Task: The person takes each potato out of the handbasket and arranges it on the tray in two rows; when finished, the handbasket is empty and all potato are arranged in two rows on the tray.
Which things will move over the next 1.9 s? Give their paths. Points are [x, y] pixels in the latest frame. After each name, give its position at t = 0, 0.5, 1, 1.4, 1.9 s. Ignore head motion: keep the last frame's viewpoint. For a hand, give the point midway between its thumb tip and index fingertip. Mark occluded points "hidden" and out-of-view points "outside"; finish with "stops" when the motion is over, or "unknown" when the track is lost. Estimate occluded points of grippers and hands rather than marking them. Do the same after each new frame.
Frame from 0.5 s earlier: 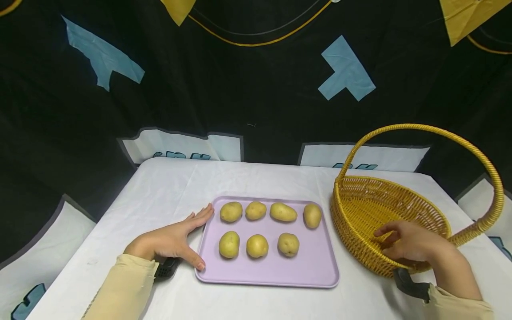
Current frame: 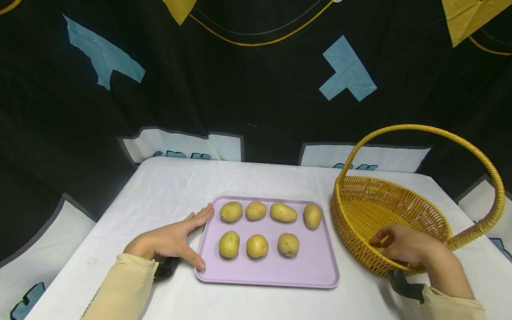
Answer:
small yellow potato: hidden hidden [366, 222] [343, 219] [322, 238]

